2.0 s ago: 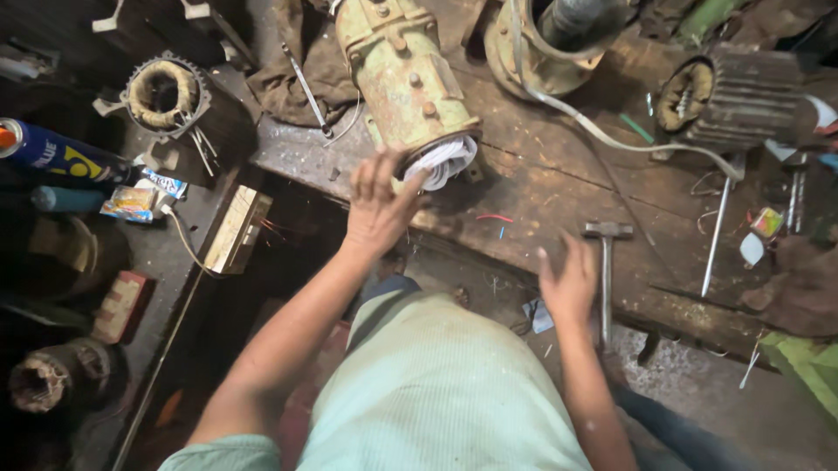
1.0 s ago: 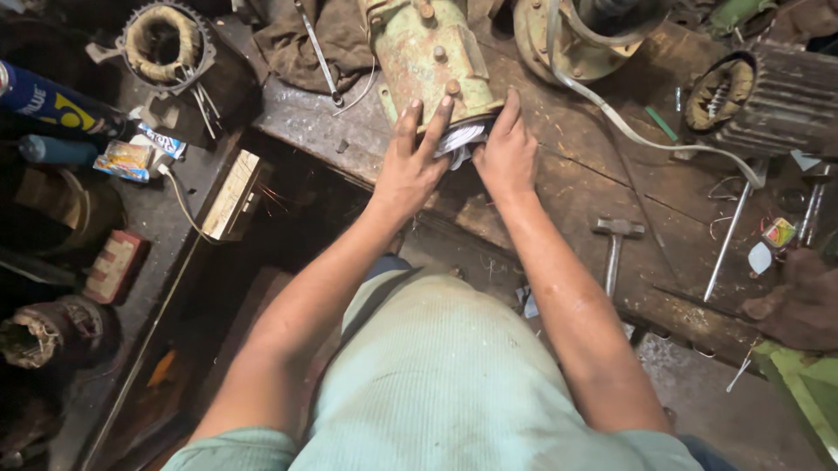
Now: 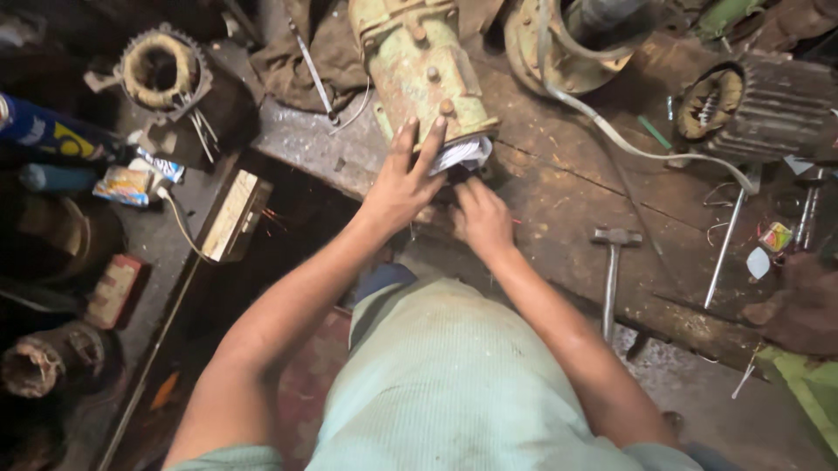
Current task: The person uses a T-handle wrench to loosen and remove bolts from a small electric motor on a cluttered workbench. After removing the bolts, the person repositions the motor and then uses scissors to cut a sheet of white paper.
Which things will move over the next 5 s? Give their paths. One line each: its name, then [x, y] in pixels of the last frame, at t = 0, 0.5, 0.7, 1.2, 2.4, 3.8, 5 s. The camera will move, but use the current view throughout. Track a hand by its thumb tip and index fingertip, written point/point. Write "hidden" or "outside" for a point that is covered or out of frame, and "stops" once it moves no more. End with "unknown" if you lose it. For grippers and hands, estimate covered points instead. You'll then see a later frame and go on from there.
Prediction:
white paper sheet: hidden hidden hidden hidden [720, 469] outside [837, 397]
left hand: [440, 182]/[439, 165] [439, 184]/[442, 169] [435, 186]/[446, 168] [448, 164]/[447, 121] [452, 166]/[461, 135] [537, 296]/[538, 279] [627, 335]/[637, 321]
right hand: [454, 211]/[459, 186] [461, 188]/[459, 186] [462, 192]/[461, 184] [467, 166]/[472, 139] [452, 199]/[499, 166] outside [562, 345]/[592, 348]

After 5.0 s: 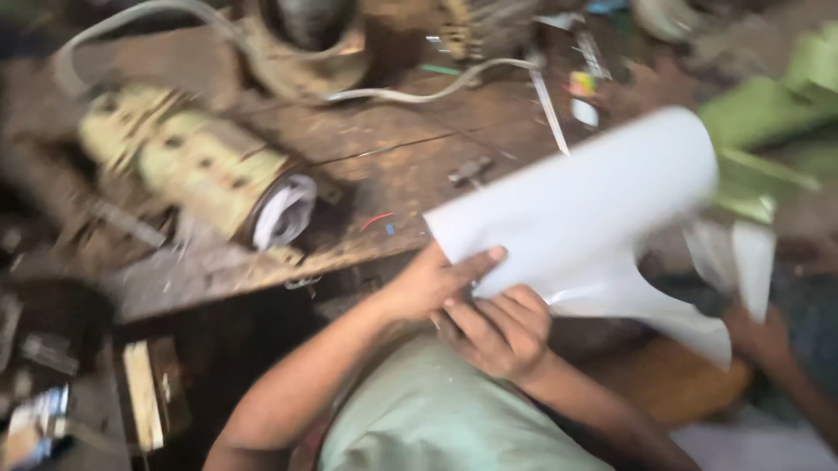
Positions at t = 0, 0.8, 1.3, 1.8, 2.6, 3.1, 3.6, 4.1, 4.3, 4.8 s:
white paper sheet: [583, 216] [455, 177] [492, 169] [490, 208] [462, 163] [466, 177] [467, 188] [467, 206] stops
brass-handled scissors: hidden hidden hidden hidden [473, 204] [481, 234] [453, 311] [448, 333] [441, 326] [437, 327]
left hand: [491, 253]/[498, 233] [412, 140]/[398, 112] [421, 185]/[408, 162] [402, 256]/[404, 216] [420, 266]/[373, 244] [425, 261]/[423, 253] [426, 261]/[415, 240] [426, 266]/[416, 245] stops
right hand: [440, 303]/[452, 292] outside unknown

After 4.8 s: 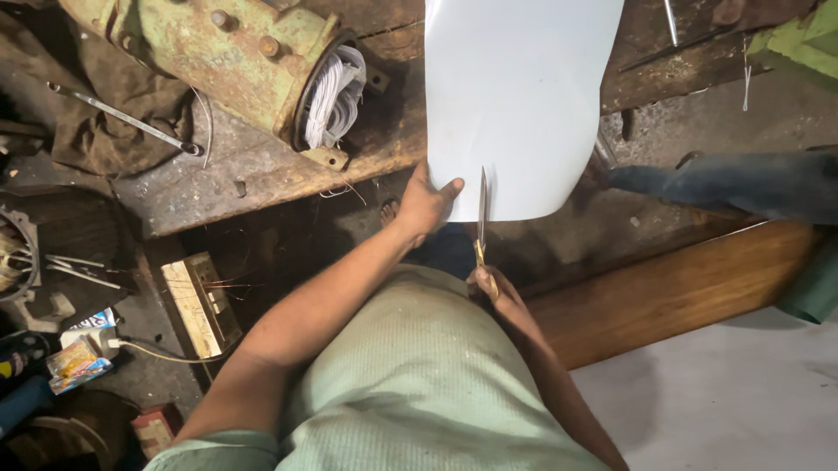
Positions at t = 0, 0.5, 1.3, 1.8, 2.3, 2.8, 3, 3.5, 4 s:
white paper sheet: [517, 105] [522, 95] [514, 63] [509, 61] [517, 61] [530, 59] [545, 54] stops
brass-handled scissors: [481, 245] [479, 224] [472, 183] [473, 153] [477, 110] [481, 54] [474, 52] [473, 39] [472, 106]
white paper strip: hidden hidden hidden hidden hidden hidden [432, 119] [412, 119] [407, 111]
left hand: [462, 180]/[448, 155] [461, 186]/[445, 161] [453, 191]/[443, 171] [449, 206]/[439, 186] [441, 226]/[434, 201] [430, 232]/[423, 204] [424, 226]/[411, 192] [408, 224]/[390, 199] [422, 215]/[404, 195]
right hand: [479, 272]/[469, 284] [479, 247]/[470, 265] [466, 193]/[455, 207] [466, 161]/[456, 167] [469, 118]/[461, 129] [464, 56]/[458, 82] [458, 53]/[459, 82] [457, 60]/[464, 84] [493, 138]/[505, 100]

